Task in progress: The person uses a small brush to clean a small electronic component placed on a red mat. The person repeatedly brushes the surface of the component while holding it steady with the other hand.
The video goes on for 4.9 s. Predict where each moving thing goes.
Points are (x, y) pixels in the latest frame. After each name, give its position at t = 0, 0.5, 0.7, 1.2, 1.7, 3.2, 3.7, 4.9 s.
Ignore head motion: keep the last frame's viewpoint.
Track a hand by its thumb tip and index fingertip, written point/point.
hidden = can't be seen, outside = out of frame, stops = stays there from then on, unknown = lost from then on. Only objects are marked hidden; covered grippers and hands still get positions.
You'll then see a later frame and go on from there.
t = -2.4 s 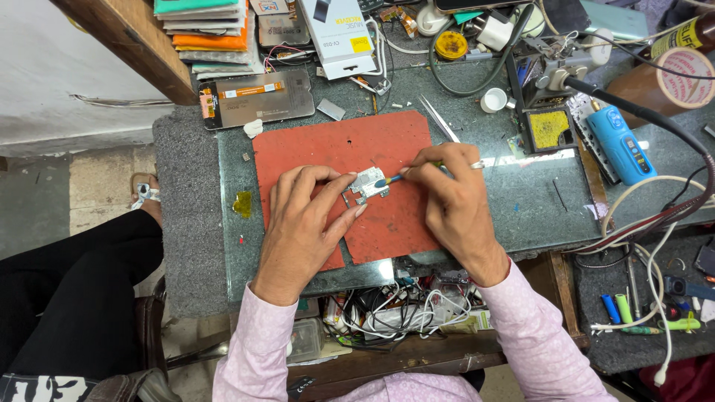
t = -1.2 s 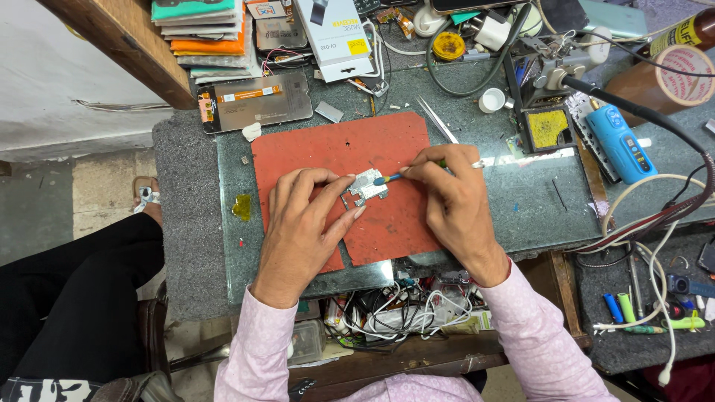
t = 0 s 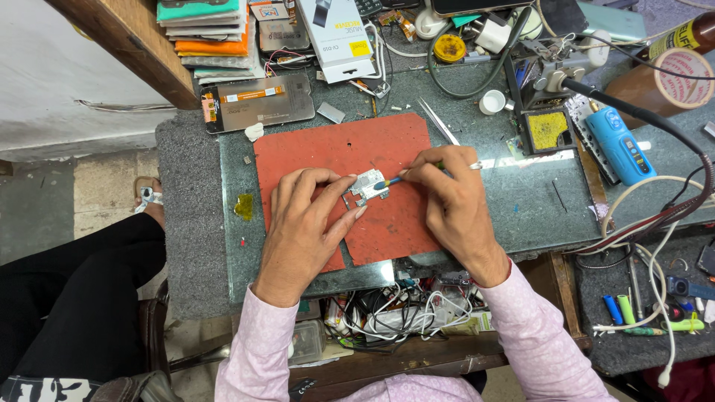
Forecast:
small blue and green brush: (428, 168) (414, 176) (424, 171) (428, 166) (417, 174) stops

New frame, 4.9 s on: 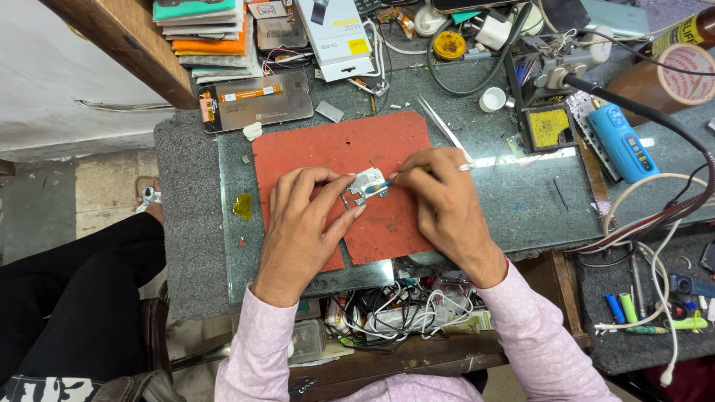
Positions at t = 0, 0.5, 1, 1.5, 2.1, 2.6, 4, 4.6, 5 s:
small blue and green brush: (419, 170) (428, 163) (423, 163) (427, 162) (428, 164) (431, 162) (431, 160) (424, 165) (417, 169)

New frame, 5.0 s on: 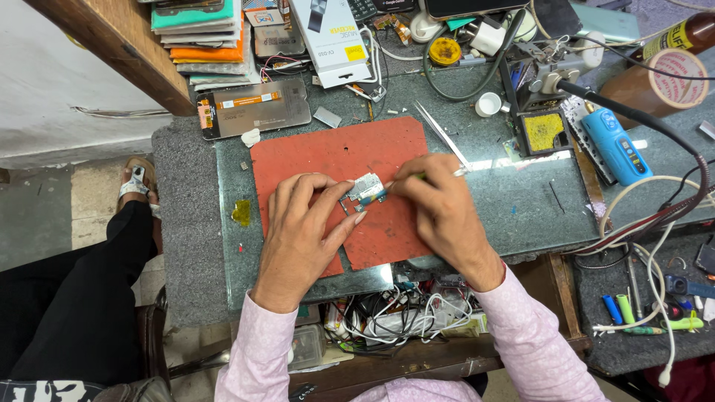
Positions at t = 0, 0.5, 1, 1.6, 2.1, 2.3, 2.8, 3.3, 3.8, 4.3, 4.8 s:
small blue and green brush: (413, 176) (410, 180) (422, 171) (417, 175) (426, 169) (419, 173) (413, 178) (413, 177) (423, 170) stops

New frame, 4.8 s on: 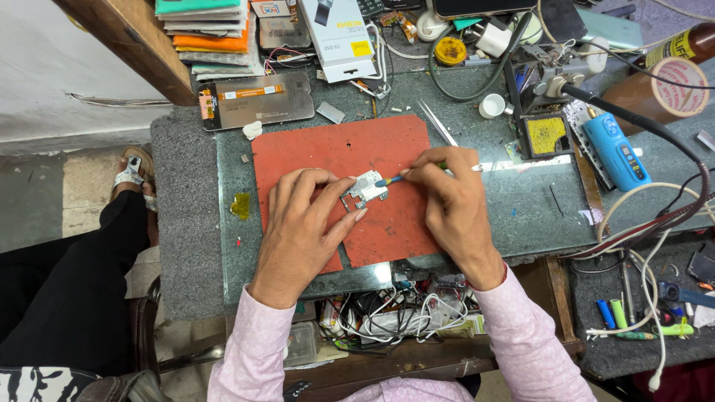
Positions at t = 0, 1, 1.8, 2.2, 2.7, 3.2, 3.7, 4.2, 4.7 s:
small blue and green brush: (428, 168) (411, 178) (412, 176) (425, 168) (423, 170) (419, 174) (424, 169) (425, 168) (421, 173)
right hand: (431, 186)/(406, 176) (419, 190)/(397, 183) (418, 190)/(397, 183) (422, 186)/(398, 179) (422, 187)/(397, 181) (417, 191)/(395, 184) (427, 187)/(400, 179) (425, 186)/(399, 180) (420, 187)/(399, 183)

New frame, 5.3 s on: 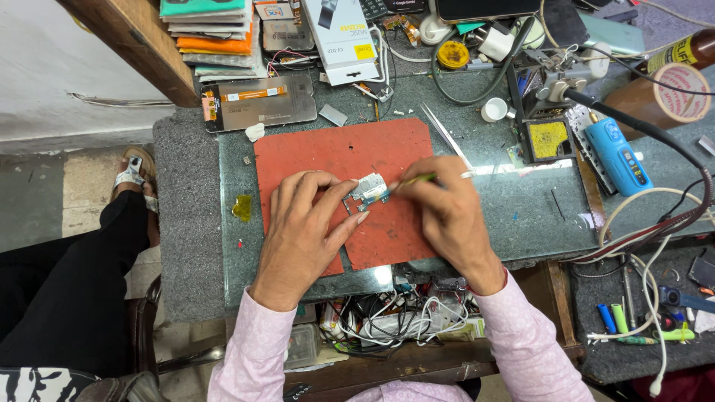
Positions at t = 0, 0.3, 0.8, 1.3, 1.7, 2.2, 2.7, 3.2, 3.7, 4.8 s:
small blue and green brush: (418, 179) (425, 174) (431, 172) (426, 175) (432, 170) (425, 174) (414, 183) (415, 184) (418, 181) (422, 178)

